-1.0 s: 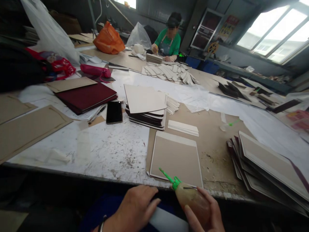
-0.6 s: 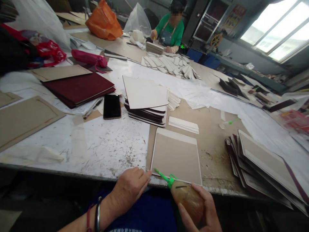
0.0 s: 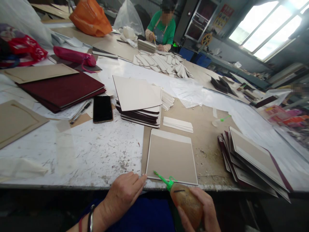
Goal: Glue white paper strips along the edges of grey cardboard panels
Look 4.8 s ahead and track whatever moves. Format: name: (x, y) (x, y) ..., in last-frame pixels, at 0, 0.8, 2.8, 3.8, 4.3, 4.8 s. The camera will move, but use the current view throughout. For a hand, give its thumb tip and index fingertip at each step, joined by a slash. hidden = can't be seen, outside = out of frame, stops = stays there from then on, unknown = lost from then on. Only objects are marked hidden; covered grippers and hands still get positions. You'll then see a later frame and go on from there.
glue bottle with green nozzle: (186, 202) (194, 205) (212, 153) stops
white paper strip: hidden hidden (150, 195) (173, 191) (174, 172) (173, 173)
left hand: (142, 182)/(147, 178) (143, 183)/(147, 178) (153, 184)/(146, 195) (156, 186)/(146, 194) (155, 165)/(151, 170) (154, 166)/(150, 171)
right hand: (184, 205)/(191, 191) (193, 209)/(199, 196) (205, 153)/(214, 150) (198, 189)/(192, 191) (193, 173)/(194, 176) (194, 174)/(194, 177)

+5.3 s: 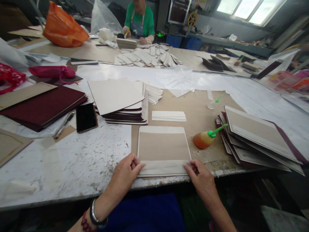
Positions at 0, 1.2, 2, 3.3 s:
left hand: (141, 164)/(136, 168) (135, 181)/(141, 171) stops
right hand: (186, 164)/(189, 168) (186, 165)/(188, 167) (187, 166)/(189, 168) (183, 175)/(185, 160)

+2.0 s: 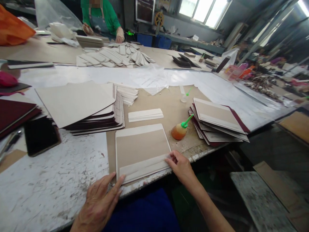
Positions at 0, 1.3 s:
right hand: (168, 159)/(170, 161) (163, 170)/(163, 155)

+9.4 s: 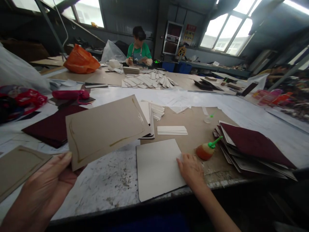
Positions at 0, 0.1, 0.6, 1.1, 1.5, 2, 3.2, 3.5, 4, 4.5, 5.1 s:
white panel with dark edges: (161, 168) (161, 168) (162, 164) (172, 179) (178, 171) (168, 166) (170, 162) stops
grey-brown cardboard sheet: (107, 130) (111, 134) (96, 134) (93, 139) (102, 136) (105, 144) (144, 132) (166, 139) (188, 138) (182, 145) (177, 151)
left hand: (77, 152)/(85, 145) (84, 154)/(89, 146) (70, 162)/(74, 151) (59, 168)/(60, 162) (75, 162)/(76, 155) (78, 167)/(82, 165) (129, 171)/(132, 165) (153, 172)/(161, 166) (187, 172)/(191, 164) (141, 156)/(142, 152) (144, 160)/(143, 161)
right hand: (179, 159)/(181, 158) (183, 164)/(186, 161) (182, 156)/(183, 152) (181, 152)/(183, 155) (199, 186)/(196, 186) (172, 190)/(171, 189) (134, 157)/(149, 168) (158, 151)/(167, 166) (186, 147)/(196, 162) unknown

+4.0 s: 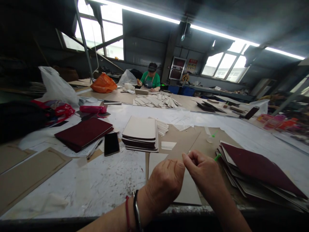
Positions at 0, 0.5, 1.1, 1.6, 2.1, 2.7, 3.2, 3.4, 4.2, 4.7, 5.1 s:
grey-brown cardboard sheet: (184, 147) (181, 154) (178, 161) (171, 176) (172, 176) (171, 177) stops
left hand: (183, 170)/(186, 166) (148, 163)/(148, 161) (150, 166)/(148, 169) (153, 185)/(150, 190) (152, 185)/(150, 190) (152, 188)/(149, 192) stops

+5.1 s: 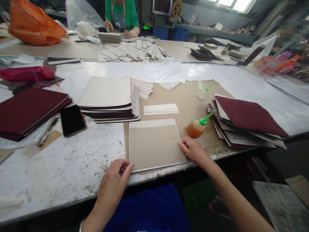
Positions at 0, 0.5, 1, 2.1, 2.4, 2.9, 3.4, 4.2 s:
left hand: (131, 165)/(130, 167) (130, 165)/(130, 168) (132, 165)/(130, 166) (131, 164)/(130, 167) (130, 164)/(130, 167) (131, 166)/(132, 154) (130, 167)/(135, 156) (135, 171)/(136, 157)

